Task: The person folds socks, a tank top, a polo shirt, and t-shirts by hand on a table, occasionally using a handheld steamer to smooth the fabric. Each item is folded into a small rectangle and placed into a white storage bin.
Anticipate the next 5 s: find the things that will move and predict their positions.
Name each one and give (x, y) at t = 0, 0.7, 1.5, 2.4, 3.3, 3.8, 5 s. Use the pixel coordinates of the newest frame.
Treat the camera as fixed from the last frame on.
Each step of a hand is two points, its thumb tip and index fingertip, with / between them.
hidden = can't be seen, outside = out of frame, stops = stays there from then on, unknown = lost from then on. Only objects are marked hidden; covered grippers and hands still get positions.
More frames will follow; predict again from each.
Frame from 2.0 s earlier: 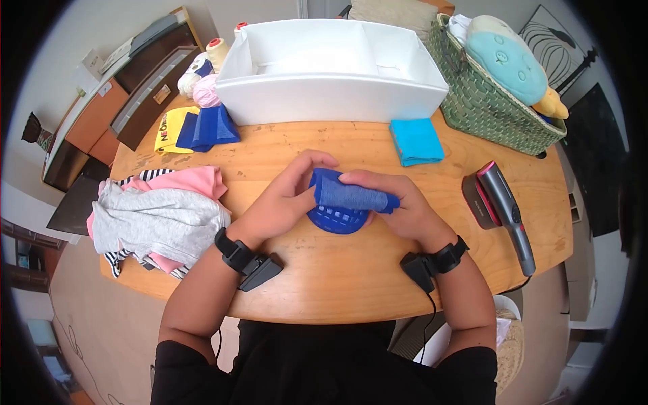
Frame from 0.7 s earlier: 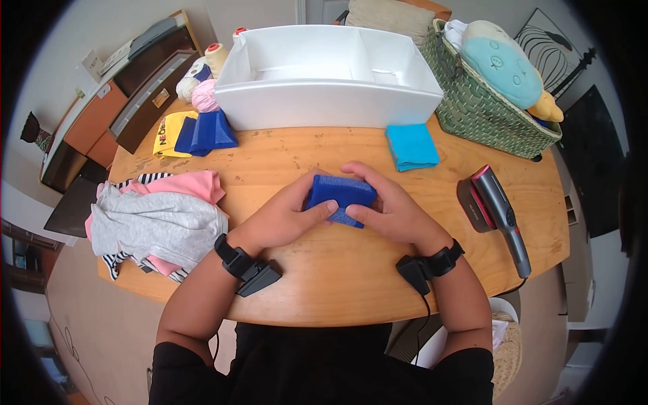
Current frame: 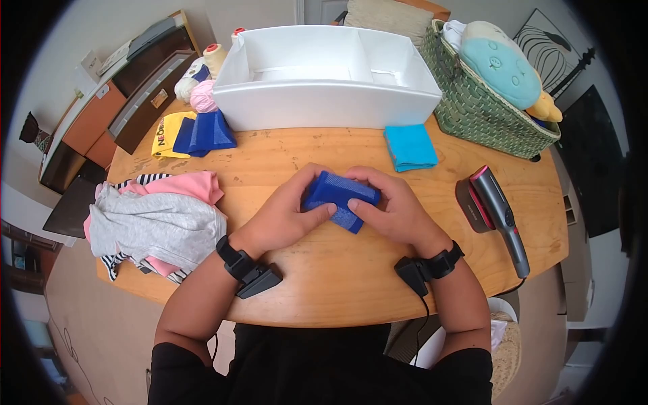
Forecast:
dark blue grip sock: (341, 198) (342, 202) (336, 215) (334, 220) (334, 220) (338, 219) (416, 133)
gray and pink handheld steamer: (493, 208) (493, 208) (493, 208) (483, 201) (305, 226) (443, 204) (493, 218)
left hand: (336, 209)/(339, 183) (336, 203)/(335, 173) (324, 209)/(328, 190) (320, 179)/(324, 186) (283, 147)/(315, 163) (333, 212)/(321, 195) (329, 194)/(332, 177)
right hand: (352, 207)/(344, 178) (348, 203)/(348, 170) (353, 214)/(361, 200) (477, 208)/(494, 173) (322, 254)/(311, 192) (440, 216)/(458, 167) (424, 135)/(427, 119)

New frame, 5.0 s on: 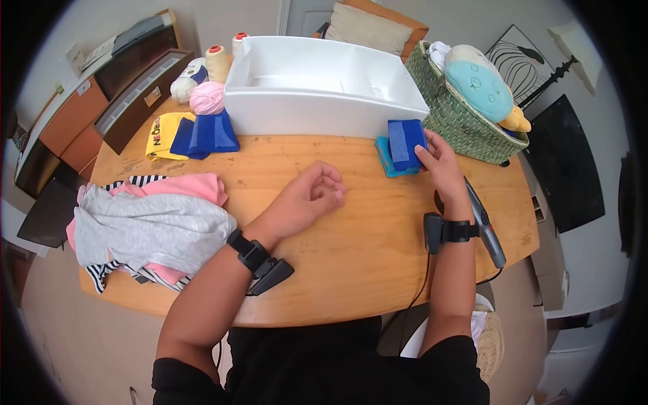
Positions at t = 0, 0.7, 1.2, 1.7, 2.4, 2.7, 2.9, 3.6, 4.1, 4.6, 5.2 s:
dark blue grip sock: (407, 143) (395, 149) (405, 151) stops
dark blue grip sock: (207, 135) (207, 135) (207, 135) (199, 132) (314, 194) (312, 193) (323, 200) (314, 195) (324, 180) (325, 176) (333, 185)
left hand: (338, 195)/(340, 180) (339, 197)/(340, 188) (346, 206)/(350, 192) (255, 158)/(239, 139) (308, 159)/(304, 125) (305, 161)/(297, 126) (317, 170)/(313, 135) (300, 155)/(299, 143) (326, 179)/(320, 145) (330, 200)/(320, 141) (333, 205)/(334, 147)
right hand: (416, 145)/(416, 131) (404, 153)/(404, 136) (360, 194)/(355, 188) (351, 204)/(344, 201) (357, 217)/(333, 169) (366, 209)/(350, 180) (372, 226)/(360, 208) (350, 255)/(332, 227) (347, 210)/(340, 189) (341, 207)/(340, 177) (340, 195)/(337, 171)

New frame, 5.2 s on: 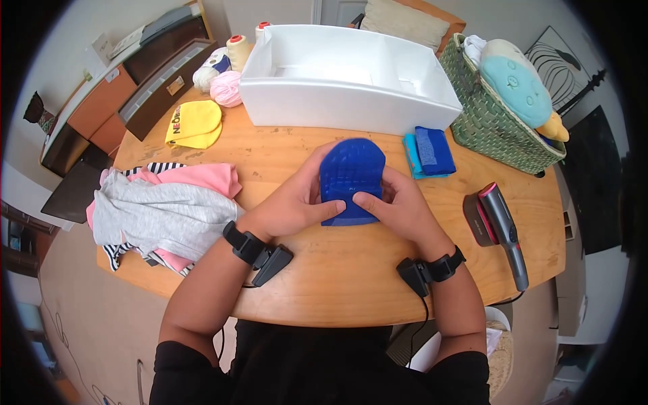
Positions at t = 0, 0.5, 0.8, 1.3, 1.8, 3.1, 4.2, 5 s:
dark blue grip sock: (351, 183) (352, 200) (352, 200) (368, 172) (366, 177) (358, 178) (353, 209) (343, 236)
left hand: (345, 206)/(352, 143) (344, 191)/(350, 162) (346, 190)/(350, 175) (348, 188)/(342, 153) (345, 192)/(347, 183) (345, 194)/(339, 152) (330, 196)/(336, 182) (340, 209)/(339, 199)
right hand: (356, 196)/(355, 169) (365, 190)/(353, 169) (366, 190)/(353, 168) (381, 164)/(368, 154) (378, 167)/(366, 153) (362, 197)/(362, 152) (367, 203)/(364, 185) (397, 196)/(391, 170)

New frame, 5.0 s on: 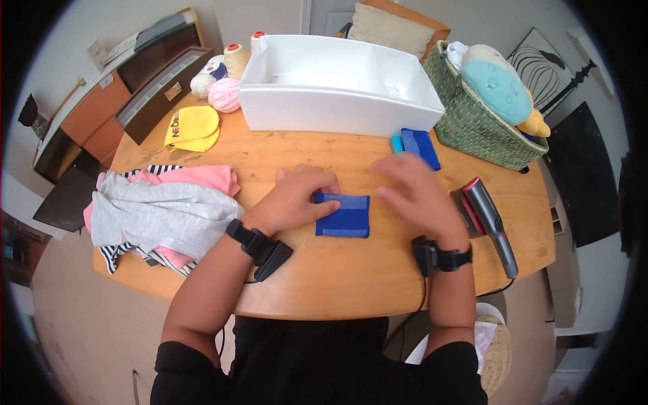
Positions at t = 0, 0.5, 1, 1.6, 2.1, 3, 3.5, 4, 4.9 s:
dark blue grip sock: (420, 148) (420, 148) (420, 148) (420, 148) (420, 148) (420, 148) (420, 148) (420, 148) (408, 159)
dark blue grip sock: (343, 216) (285, 241) (285, 241) (285, 241) (312, 238) (335, 182) (421, 139) (418, 144) (421, 148)
folded turquoise socks: (398, 145) (398, 145) (398, 145) (398, 145) (398, 145) (398, 145) (398, 145) (398, 145) (399, 158)
gray and pink handheld steamer: (484, 216) (471, 210) (337, 218) (341, 205) (466, 216) (490, 224) stops
left hand: (334, 205)/(333, 196) (322, 163)/(331, 181) (310, 152)/(328, 172) (303, 146)/(326, 165) (343, 228)/(329, 201) (331, 172)/(332, 159) (342, 190)/(346, 179) (343, 192)/(347, 183) (345, 194)/(347, 186)
right hand: (386, 191)/(380, 167) (468, 218)/(484, 186) (350, 239)/(341, 183) (347, 223)/(339, 171) (463, 225)/(475, 187) (345, 192)/(346, 166) (433, 135)/(436, 128) (430, 141)/(435, 122) (426, 145)/(440, 132)

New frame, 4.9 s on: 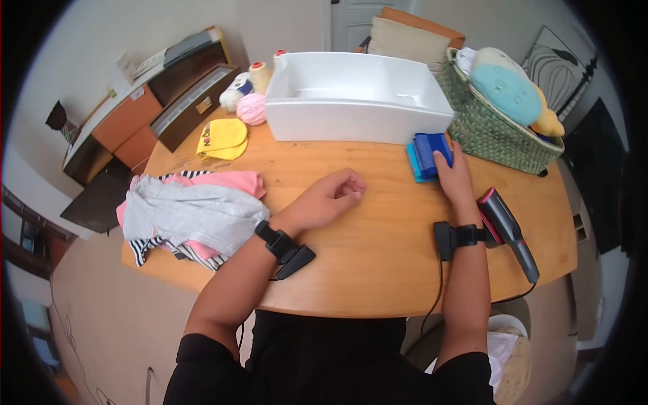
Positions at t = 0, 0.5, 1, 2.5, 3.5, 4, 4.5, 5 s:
dark blue grip sock: (423, 165) (403, 186) (402, 194) (414, 105) hidden hidden hidden hidden
dark blue grip sock: (432, 152) (409, 168) (407, 172) (415, 101) (408, 98) stops
folded turquoise socks: (415, 165) (384, 189) (376, 197) hidden hidden hidden hidden hidden
yellow sock with black lettering: (221, 136) (221, 136) (221, 136) (221, 136) (228, 132) (238, 139) (256, 114) (353, 183)
yellow grip sock: (233, 153) (233, 153) (233, 153) hidden (234, 149) (251, 149) (255, 146) (350, 209)
left hand: (361, 197)/(364, 190) (406, 161)/(384, 143) (405, 184)/(400, 154) (398, 100)/(426, 88) (226, 163)/(222, 123) (228, 149)/(234, 138) (263, 100)/(267, 99) (372, 186)/(370, 165)
right hand: (440, 150)/(454, 138) (404, 171)/(412, 142) (399, 181)/(401, 142) (403, 169)/(397, 157) (401, 169)/(395, 160) (401, 169)/(395, 160) (395, 175)/(390, 161) (387, 174)/(380, 155)

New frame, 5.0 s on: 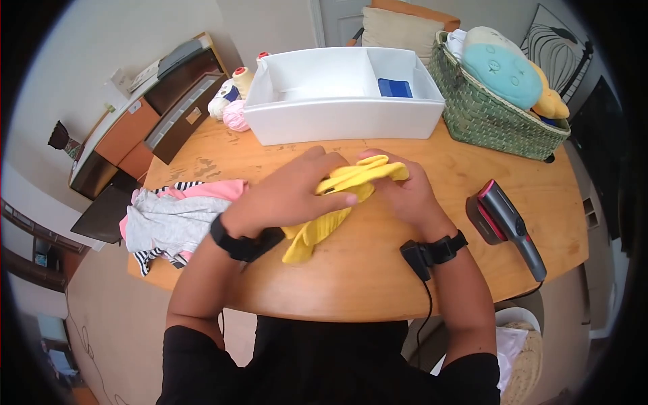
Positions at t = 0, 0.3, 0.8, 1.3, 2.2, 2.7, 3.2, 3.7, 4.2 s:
yellow sock with black lettering: (339, 184) (236, 122) (235, 166) stops
yellow grip sock: (329, 215) (339, 195) (346, 196) (366, 218) (355, 219) (352, 213) (352, 217) (351, 215) (352, 202)
left hand: (349, 190)/(349, 167) (228, 131)/(231, 119) (307, 244)/(310, 215) (328, 216)/(324, 208) (344, 188)/(347, 164) (330, 194)/(348, 180) (322, 200)/(351, 192) (339, 203)/(348, 192) (346, 199)/(351, 168)
right hand: (369, 175)/(360, 155) (371, 170)/(363, 157) (378, 173)/(374, 167) (406, 221)/(417, 224) (365, 195)/(364, 183) (381, 195)/(361, 188) (379, 195)/(360, 195) (375, 198)/(355, 181) (363, 197)/(359, 166)

